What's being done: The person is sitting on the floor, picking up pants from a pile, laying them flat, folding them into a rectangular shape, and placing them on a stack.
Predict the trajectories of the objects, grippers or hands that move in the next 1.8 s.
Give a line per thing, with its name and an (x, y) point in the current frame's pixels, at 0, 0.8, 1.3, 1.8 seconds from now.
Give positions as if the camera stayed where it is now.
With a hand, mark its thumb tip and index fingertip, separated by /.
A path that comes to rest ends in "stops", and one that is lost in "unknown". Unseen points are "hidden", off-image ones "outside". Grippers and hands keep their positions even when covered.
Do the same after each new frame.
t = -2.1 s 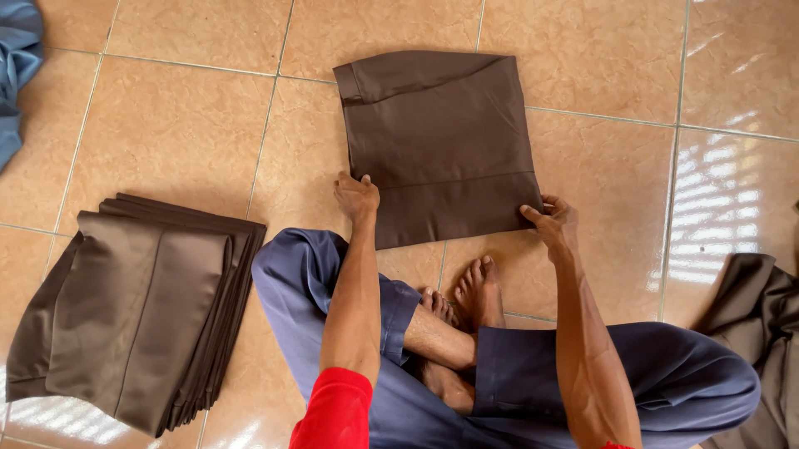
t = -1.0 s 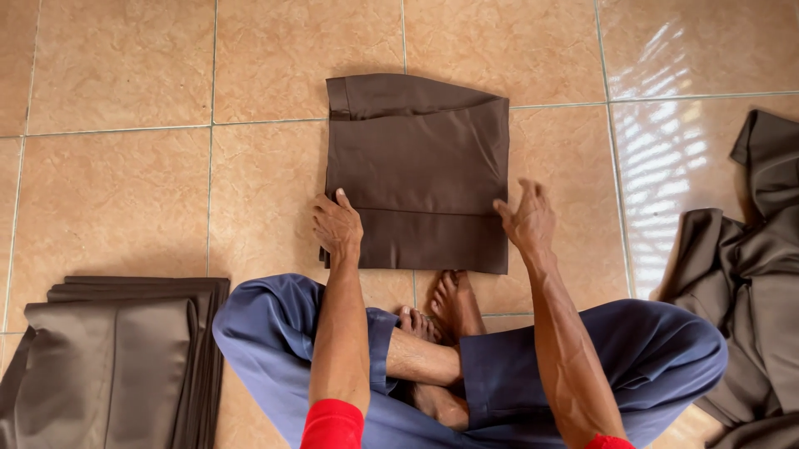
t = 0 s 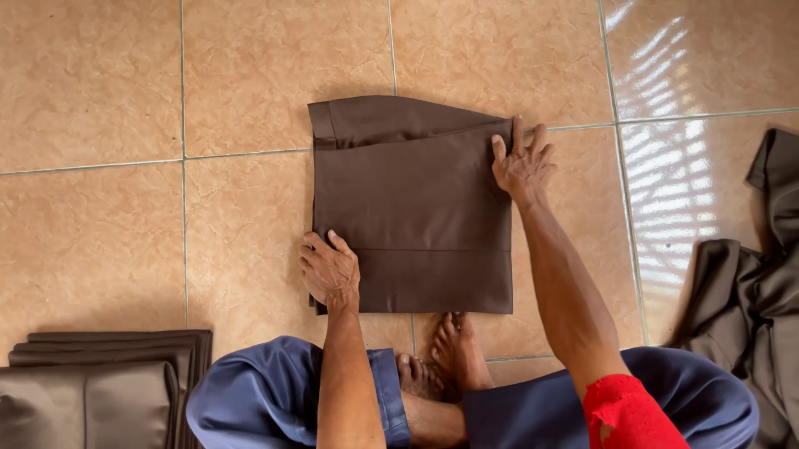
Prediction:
folded brown pants: (412, 207) (422, 213) (463, 445) outside
left hand: (330, 232)/(308, 238) (361, 257)/(333, 249) outside outside
right hand: (496, 139)/(518, 120) (504, 269)/(515, 264) (645, 331)/(632, 335) outside

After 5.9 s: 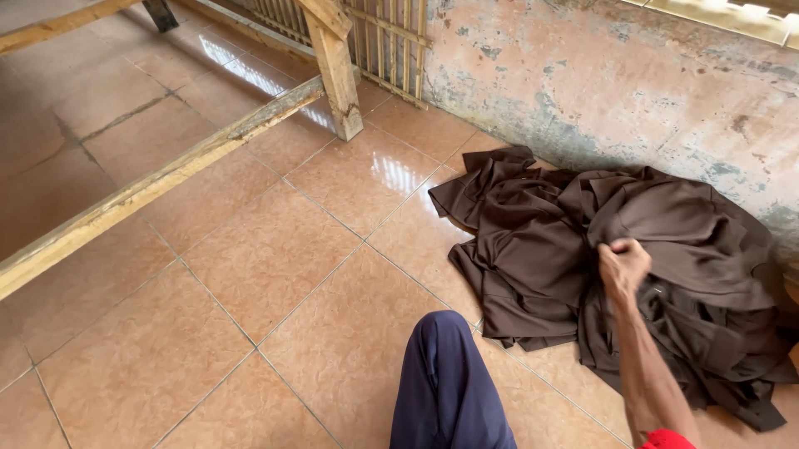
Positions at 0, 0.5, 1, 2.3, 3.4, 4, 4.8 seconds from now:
brown trousers: (655, 231) (455, 296) (259, 435) (336, 397) (257, 432) (221, 445) outside
right hand: (606, 249)/(612, 249) (361, 383)/(409, 349) outside (474, 373)/(457, 381) (359, 410)/(356, 383) outside outside

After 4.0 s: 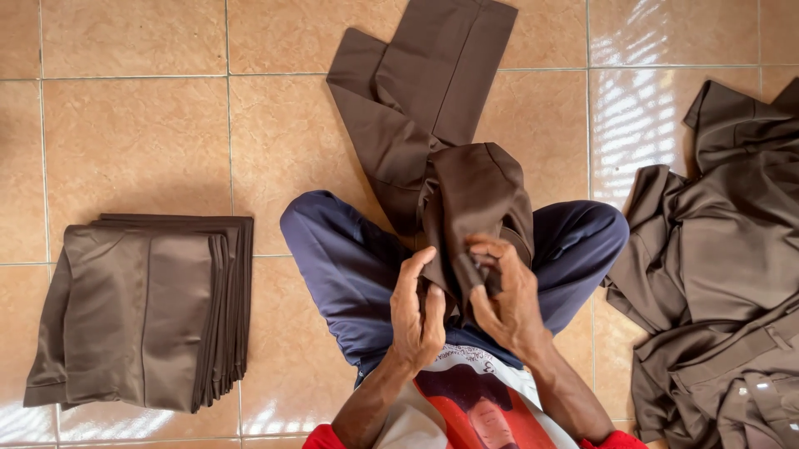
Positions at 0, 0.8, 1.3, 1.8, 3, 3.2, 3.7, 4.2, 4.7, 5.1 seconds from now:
brown trousers: (443, 168) (428, 174) (429, 172) (414, 168) (407, 117) (404, 129) (412, 160) (390, 235) (377, 245) (385, 245)
left hand: (431, 284)/(437, 249) (416, 306)/(400, 274) (400, 296)/(402, 269) (383, 290)/(384, 258) (486, 182)/(501, 152) (435, 217)/(460, 171) (425, 254)/(461, 242) (384, 391)/(418, 400) (360, 417)/(390, 425) (312, 417)/(356, 437)
right hand: (478, 283)/(472, 249) (424, 307)/(415, 272) (418, 282)/(402, 267) (428, 283)/(423, 274) (496, 174)/(501, 170) (461, 209)/(463, 198) (458, 259)/(467, 241) (424, 329)/(417, 311) (411, 321)/(421, 310) (428, 270)/(427, 260)

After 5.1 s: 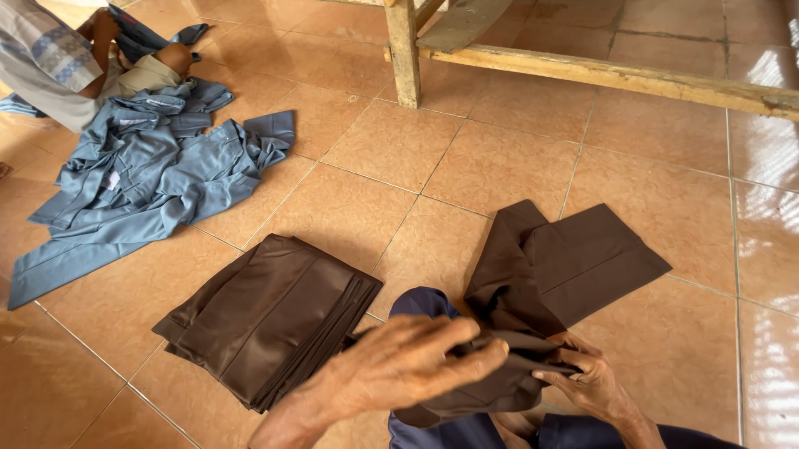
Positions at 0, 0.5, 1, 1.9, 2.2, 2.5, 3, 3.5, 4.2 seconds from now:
brown trousers: (531, 299) (482, 281) (462, 234) (461, 264) (460, 207) (462, 238) (459, 283) (452, 288) (499, 260)
left hand: (461, 343)/(502, 346) (398, 105)/(422, 112) (365, 36)/outside outside outside outside (352, 42)/(367, 25) (357, 51)/(368, 33) (332, 71)/(342, 50)
right hand: (538, 378)/(540, 369) (506, 394)/(522, 400) (528, 339)/(537, 308) (489, 410)/(492, 408) (612, 362)/(640, 394) (577, 415)/(594, 416) outside/(513, 419) outside/(497, 425) outside

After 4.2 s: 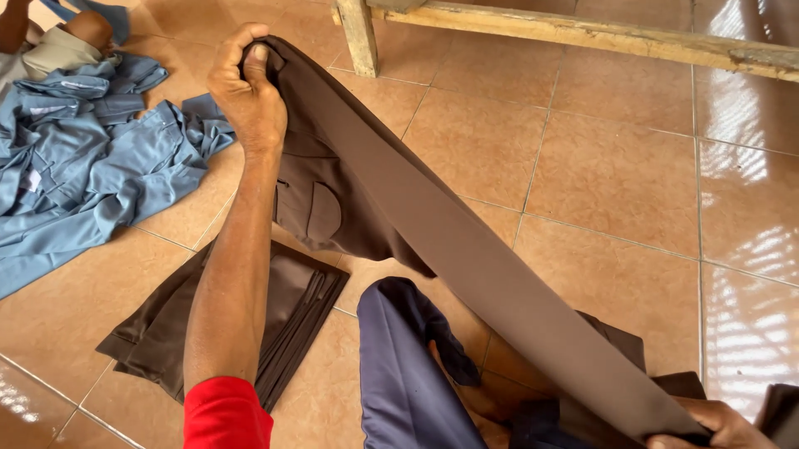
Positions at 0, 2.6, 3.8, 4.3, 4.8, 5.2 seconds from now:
brown trousers: (462, 249) (560, 198) (550, 267) (557, 265) (562, 273) (562, 272)
left hand: (259, 53)/(266, 29) (351, 158)/(360, 154) unknown
right hand: (656, 447)/(640, 422) (764, 358)/(747, 334) (656, 362)/(648, 353) (661, 362)/(654, 350) (663, 368)/(651, 356) (663, 368)/(651, 355)

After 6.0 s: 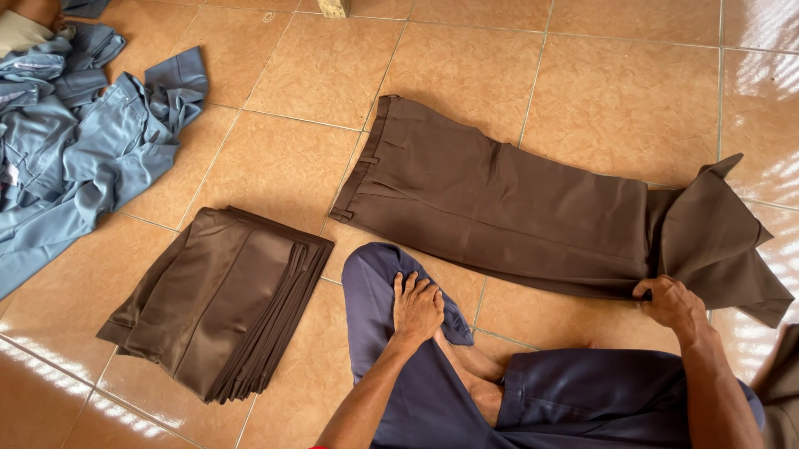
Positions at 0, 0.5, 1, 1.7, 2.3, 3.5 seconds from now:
left hand: (437, 292)/(434, 293) (436, 292)/(434, 292) (435, 292)/(432, 294) (327, 222)/(327, 218) (365, 217)/(375, 244) (366, 217)/(375, 245)

